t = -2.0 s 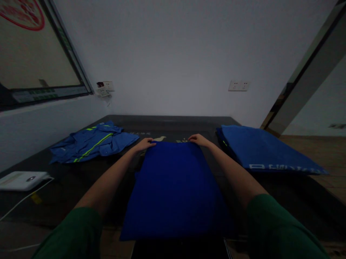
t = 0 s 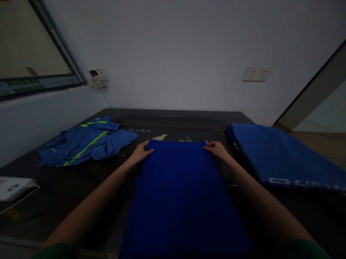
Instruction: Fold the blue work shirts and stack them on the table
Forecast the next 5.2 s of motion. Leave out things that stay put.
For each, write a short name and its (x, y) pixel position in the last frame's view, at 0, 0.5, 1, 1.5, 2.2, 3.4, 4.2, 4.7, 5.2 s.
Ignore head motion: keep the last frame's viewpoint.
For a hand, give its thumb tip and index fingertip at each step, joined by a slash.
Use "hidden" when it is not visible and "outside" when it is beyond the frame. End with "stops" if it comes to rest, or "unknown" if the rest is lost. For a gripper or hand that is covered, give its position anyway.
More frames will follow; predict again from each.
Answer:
right hand: (204, 147)/(206, 148) (206, 143)/(205, 143) (195, 145)/(192, 137) (193, 149)/(194, 143) (195, 175)/(196, 162) (187, 250)/(182, 211) (215, 235)/(205, 210) (195, 246)/(188, 216) (195, 243)/(188, 215)

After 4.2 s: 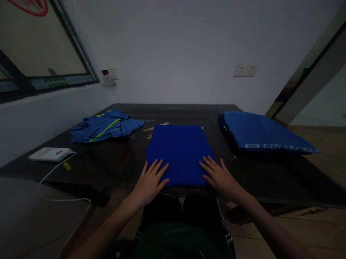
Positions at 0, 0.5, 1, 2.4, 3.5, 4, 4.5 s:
royal blue folded shirt: (180, 150) (180, 150) (180, 150) (180, 150) (272, 111) (261, 127) (261, 126)
left hand: (170, 179)/(171, 164) (182, 181)/(187, 166) (180, 180)/(187, 166) (152, 157)/(157, 158) (253, 119)/(247, 108) (250, 133)/(245, 127) (241, 133)/(229, 124)
right hand: (202, 174)/(197, 162) (189, 180)/(185, 164) (189, 179)/(185, 164) (203, 137)/(201, 137) (289, 99)/(288, 92) (283, 117)/(281, 114) (275, 116)/(275, 113)

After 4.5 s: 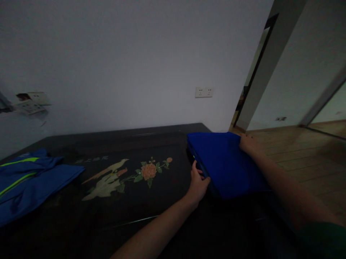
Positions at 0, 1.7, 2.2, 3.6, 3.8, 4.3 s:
royal blue folded shirt: (230, 160) (267, 116) stops
blue work shirt with neon reflective stripe: (28, 181) (31, 186) (94, 187) (151, 205) (149, 202) (158, 205)
left hand: (211, 178)/(196, 160) (23, 207)/(28, 199) (88, 226)/(99, 207) outside outside (62, 227)/(68, 234)
right hand: (239, 141)/(238, 137) (156, 237)/(146, 226) (153, 233)/(147, 227) (103, 194)/(109, 195) (104, 170)/(117, 168) (160, 181)/(162, 180)

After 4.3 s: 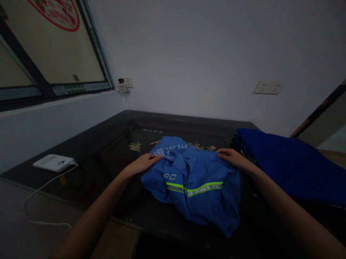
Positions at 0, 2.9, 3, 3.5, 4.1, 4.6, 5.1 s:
blue work shirt with neon reflective stripe: (192, 181) (196, 162) (194, 158) (192, 151) (193, 151) (194, 151) (195, 153)
left hand: (162, 158)/(159, 165) (161, 74)/(157, 67) (164, 91)/(164, 82) (172, 99)/(171, 94) (180, 90)/(181, 87) (179, 88)/(180, 88) (180, 87)/(180, 90)
right hand: (217, 156)/(215, 157) (266, 78)/(266, 81) (246, 100)/(238, 100) (228, 95)/(224, 91) (209, 93)/(212, 89) (224, 94)/(225, 88) (231, 100)/(227, 91)

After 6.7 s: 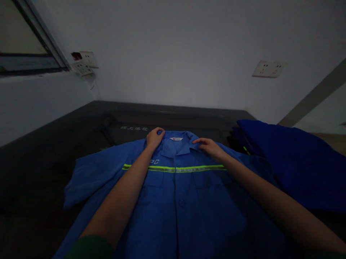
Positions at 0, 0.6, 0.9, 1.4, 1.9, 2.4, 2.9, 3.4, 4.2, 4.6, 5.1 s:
blue work shirt with neon reflective stripe: (177, 199) (178, 199) (178, 198) (177, 199) (176, 198) (175, 196) (175, 198) (170, 192) (168, 192) (168, 193) (170, 191)
left hand: (164, 132)/(164, 131) (163, 133)/(164, 131) (163, 132)/(163, 132) (162, 131)/(163, 130) (167, 134)/(168, 131) (150, 126)/(153, 122) (106, 152)/(106, 152) (104, 141)/(104, 144) (148, 130)/(149, 132) (148, 132)/(152, 129) (162, 138)/(160, 131)
right hand: (198, 149)/(192, 143) (189, 136)/(190, 132) (195, 133)/(193, 133) (189, 132)/(187, 130) (180, 138)/(184, 140) (206, 135)/(203, 135) (225, 146)/(224, 147) (226, 143)/(227, 143) (201, 136)/(200, 136) (197, 133)/(196, 132) (182, 138)/(184, 131)

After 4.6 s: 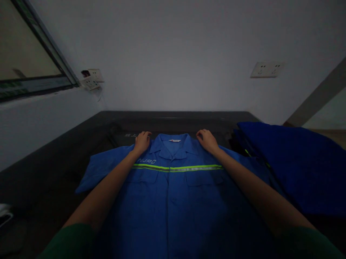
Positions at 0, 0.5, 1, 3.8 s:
left hand: (150, 138)/(153, 135) (163, 144)/(162, 137) (163, 142)/(162, 134) outside
right hand: (197, 137)/(195, 137) (182, 143)/(184, 136) (181, 147)/(182, 139) outside

